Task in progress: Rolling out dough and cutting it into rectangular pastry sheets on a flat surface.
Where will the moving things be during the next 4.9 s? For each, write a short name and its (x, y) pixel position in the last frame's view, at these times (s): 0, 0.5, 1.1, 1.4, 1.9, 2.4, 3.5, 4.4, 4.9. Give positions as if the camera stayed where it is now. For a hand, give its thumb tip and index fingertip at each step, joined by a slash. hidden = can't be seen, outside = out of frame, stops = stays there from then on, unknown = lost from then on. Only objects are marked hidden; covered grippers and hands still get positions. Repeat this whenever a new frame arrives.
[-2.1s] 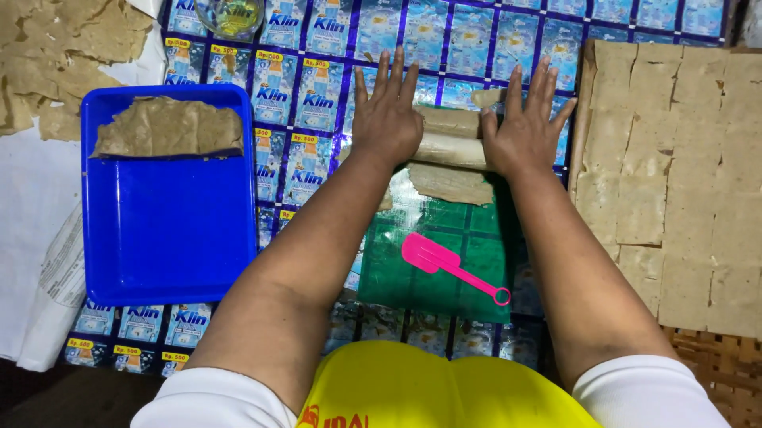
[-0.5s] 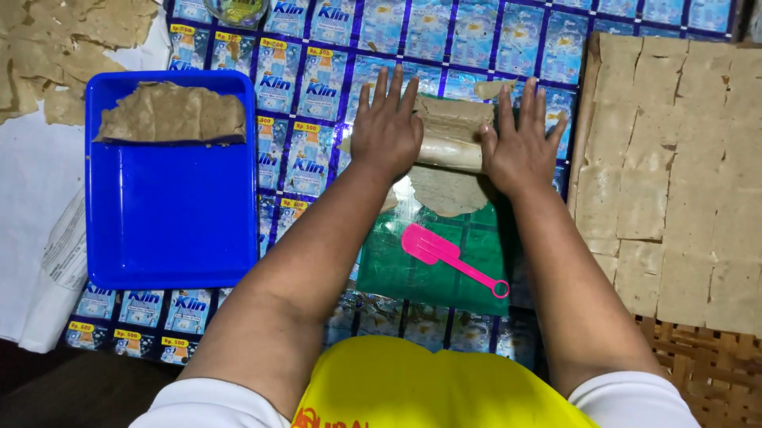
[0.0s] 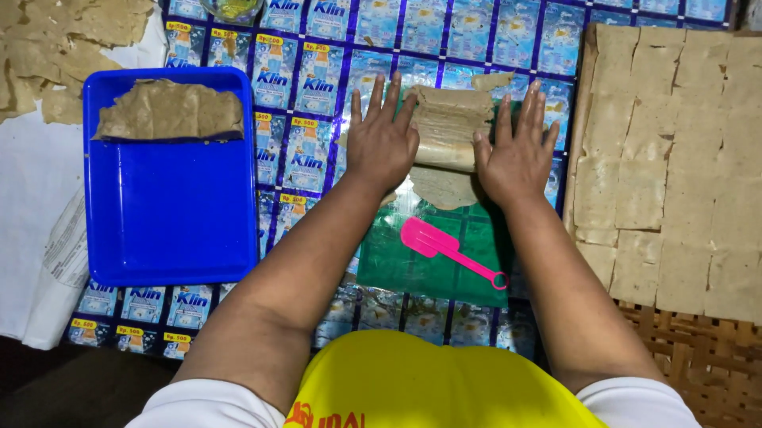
wooden rolling pin: (438, 153) (443, 176) (444, 183) (443, 200) (444, 185) (438, 170) (445, 120) (438, 185) (439, 188)
left hand: (414, 128)/(410, 92) (412, 171)/(406, 147) (411, 154)/(407, 124) (406, 194)/(404, 158) (413, 167)/(402, 138) (410, 145)/(402, 117) (412, 58)/(400, 18) (404, 204)/(397, 164) (407, 152)/(405, 120)
right hand: (478, 133)/(511, 97) (480, 177)/(503, 153) (488, 162)/(513, 134) (480, 207)/(512, 172) (484, 183)/(515, 151) (480, 160)/(510, 131) (487, 70)/(515, 30) (458, 214)/(492, 173) (481, 154)/(492, 125)

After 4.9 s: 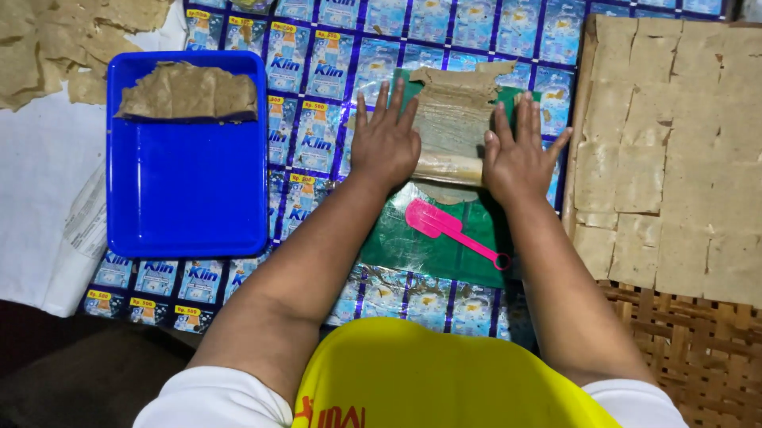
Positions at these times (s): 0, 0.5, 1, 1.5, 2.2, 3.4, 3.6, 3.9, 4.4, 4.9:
wooden rolling pin: (446, 169) (440, 190) (394, 145) (335, 131) (329, 144) stops
pink plastic spatula: (454, 231) (454, 231) (446, 228) (492, 211) (551, 139) (466, 124) (457, 124) (511, 163) (534, 205) (506, 201)
left hand: (416, 130)/(415, 100) (420, 195)/(413, 154) (381, 195)/(358, 182) (352, 188)/(323, 168) (438, 245)/(445, 212) (435, 244)/(441, 214) (435, 244)/(442, 214) (436, 242)/(443, 213) (434, 238)/(443, 211) (432, 237)/(440, 213)
right hand: (488, 133)/(499, 106) (475, 190)/(497, 154) (443, 260)/(448, 236) (504, 223)/(500, 213) (554, 146)/(552, 144) (473, 134)/(471, 133) (462, 130)/(462, 131) (518, 171)/(518, 169) (539, 210)/(537, 210) (510, 207)/(510, 206)

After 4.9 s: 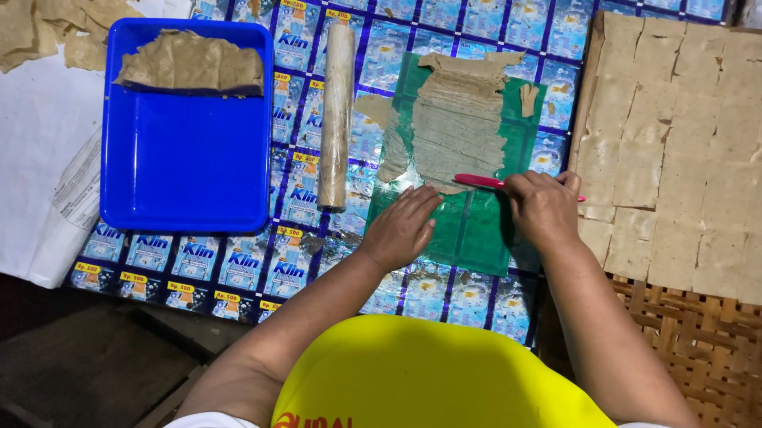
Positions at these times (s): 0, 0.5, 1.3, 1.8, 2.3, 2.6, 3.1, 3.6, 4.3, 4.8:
pink plastic spatula: (510, 187) (473, 180) (484, 229) (500, 233) (477, 224) (477, 214) (482, 187) (488, 156) (442, 218) (443, 208)
narrow dough trimming: hidden (444, 187) (450, 202) (440, 207) (441, 209) (439, 207) (441, 205) (439, 204) (428, 214) hidden
left hand: (433, 220)/(442, 196) (431, 219)/(440, 199) (429, 224)/(449, 196) (433, 222)/(441, 207) (433, 222)/(441, 209) (433, 220)/(441, 207) (433, 220)/(440, 206) (433, 220)/(440, 206) (426, 216)/(429, 207) (424, 213)/(430, 201)
right hand: (510, 194)/(510, 193) (472, 185)/(473, 186) (487, 240)/(489, 240) (498, 235)/(506, 240) (474, 225)/(482, 232) (475, 215)/(482, 219) (479, 187)/(486, 191) (487, 156)/(495, 160) (439, 218)/(447, 222) (439, 206)/(448, 211)

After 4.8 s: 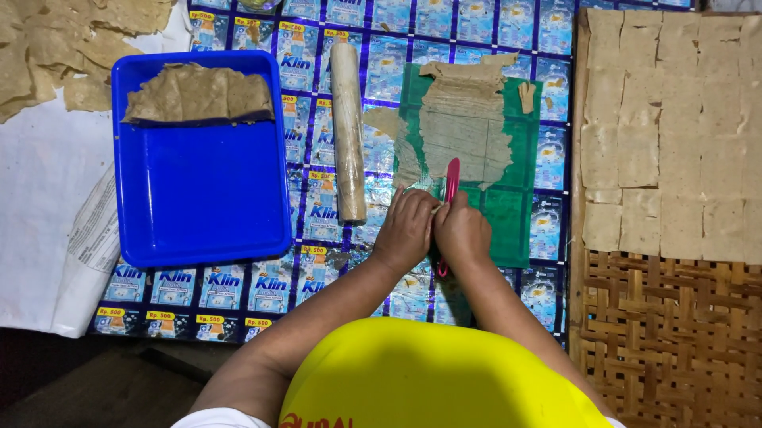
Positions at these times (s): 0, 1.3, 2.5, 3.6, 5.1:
pink plastic spatula: (449, 208) (521, 233) (567, 69) (515, 149) (529, 155)
thin rectangular pastry sheet: hidden (455, 147) (455, 147) (455, 147) (469, 204)
narrow dough trimming: hidden (436, 208) (436, 208) (449, 184) (449, 184)
left hand: (432, 215)/(437, 202) (426, 211)/(434, 201) (425, 212)/(433, 203) (443, 152)/(452, 147) (455, 145)/(470, 176)
right hand: (446, 207)/(454, 211) (523, 240)/(511, 215) (583, 74)/(577, 69) (515, 144)/(519, 148) (532, 184)/(489, 193)

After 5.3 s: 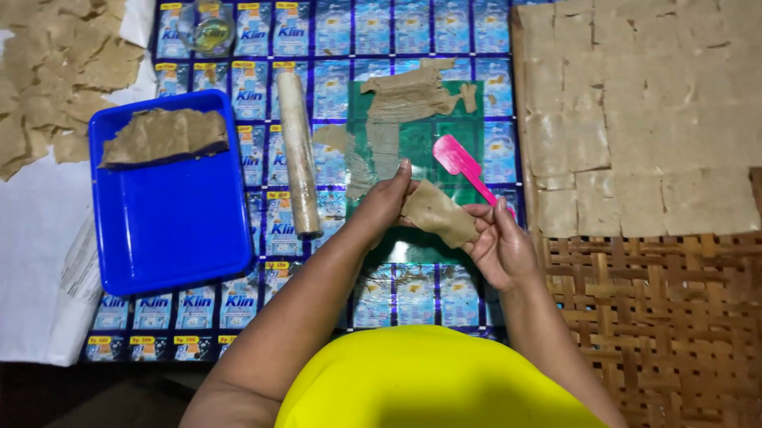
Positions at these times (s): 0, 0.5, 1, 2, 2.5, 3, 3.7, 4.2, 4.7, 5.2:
pink plastic spatula: (472, 174) (472, 174) (472, 174) (472, 174) (472, 174) (472, 174) (456, 198) (424, 136) (436, 194) (393, 159)
large piece of tan dough: (407, 99) (407, 99) (407, 99) (407, 99) (407, 99) (407, 99) (407, 99) (411, 95) (423, 87) (423, 87)
thin rectangular pastry sheet: (438, 214) (651, 245) outside outside outside outside hidden hidden hidden hidden
flat ragged dough scrap: (333, 139) (333, 139) (333, 139) (333, 139) (333, 139) (333, 139) (333, 139) (333, 139) (354, 130) (358, 130)
left hand: (404, 160)/(427, 188) (521, 204)/(525, 192) (523, 221)/(528, 202) (526, 222)/(531, 204) (526, 222)/(530, 205) (514, 212)/(526, 203) (366, 207)/(363, 183) (344, 182)/(343, 151) (337, 130)/(338, 109) (340, 121)/(340, 120)
right hand: (506, 202)/(472, 208) (707, 240)/(685, 229) outside outside outside (678, 186)/(675, 172) (469, 210)/(457, 197) (424, 137)/(419, 130) (443, 199)/(432, 194) (398, 167)/(389, 156)

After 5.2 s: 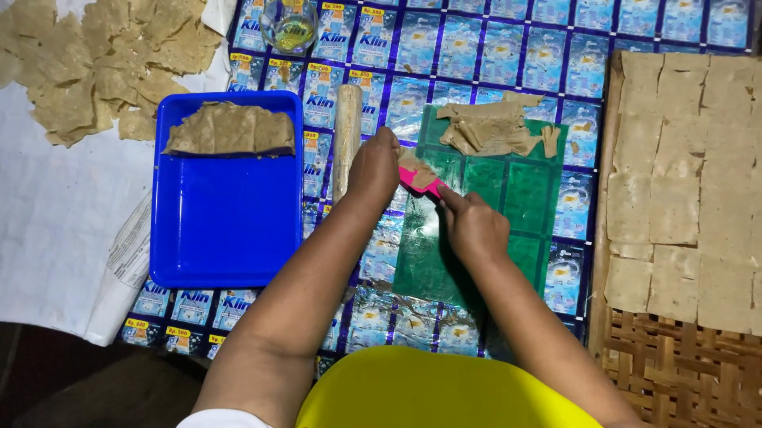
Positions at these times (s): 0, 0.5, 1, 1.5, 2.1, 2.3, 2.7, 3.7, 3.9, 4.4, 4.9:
wooden rolling pin: (344, 166) (344, 166) (344, 166) (344, 166) (344, 166) (344, 166) (344, 166) (344, 166) (344, 166) (344, 166) (367, 196)
pink plastic spatula: (441, 193) (533, 168) (540, 128) (527, 198) (505, 184) (495, 192) (455, 166) (498, 162) (491, 163) (534, 164) (542, 153)
large piece of tan dough: (488, 128) (481, 126) (489, 118) (475, 149) (475, 140) (477, 131) stops
flat ragged dough scrap: (412, 165) (409, 155) (405, 142) (400, 124) stops
left hand: (394, 152)/(394, 150) (452, 139)/(464, 120) (457, 115)/(462, 90) (453, 175)/(458, 163) (455, 169)/(466, 133) (444, 164)/(443, 123) (442, 161)/(443, 129) (487, 149)/(489, 115) (485, 157)/(490, 123) (430, 147)/(421, 105) (376, 205)/(383, 161)
right hand: (447, 207)/(440, 193) (541, 175)/(533, 178) (546, 137)/(541, 133) (530, 198)/(531, 197) (502, 191)/(511, 188) (492, 199)/(501, 196) (457, 171)/(462, 166) (494, 166)/(501, 170) (487, 175)/(496, 170) (534, 163)/(540, 175) (542, 140)/(539, 134)

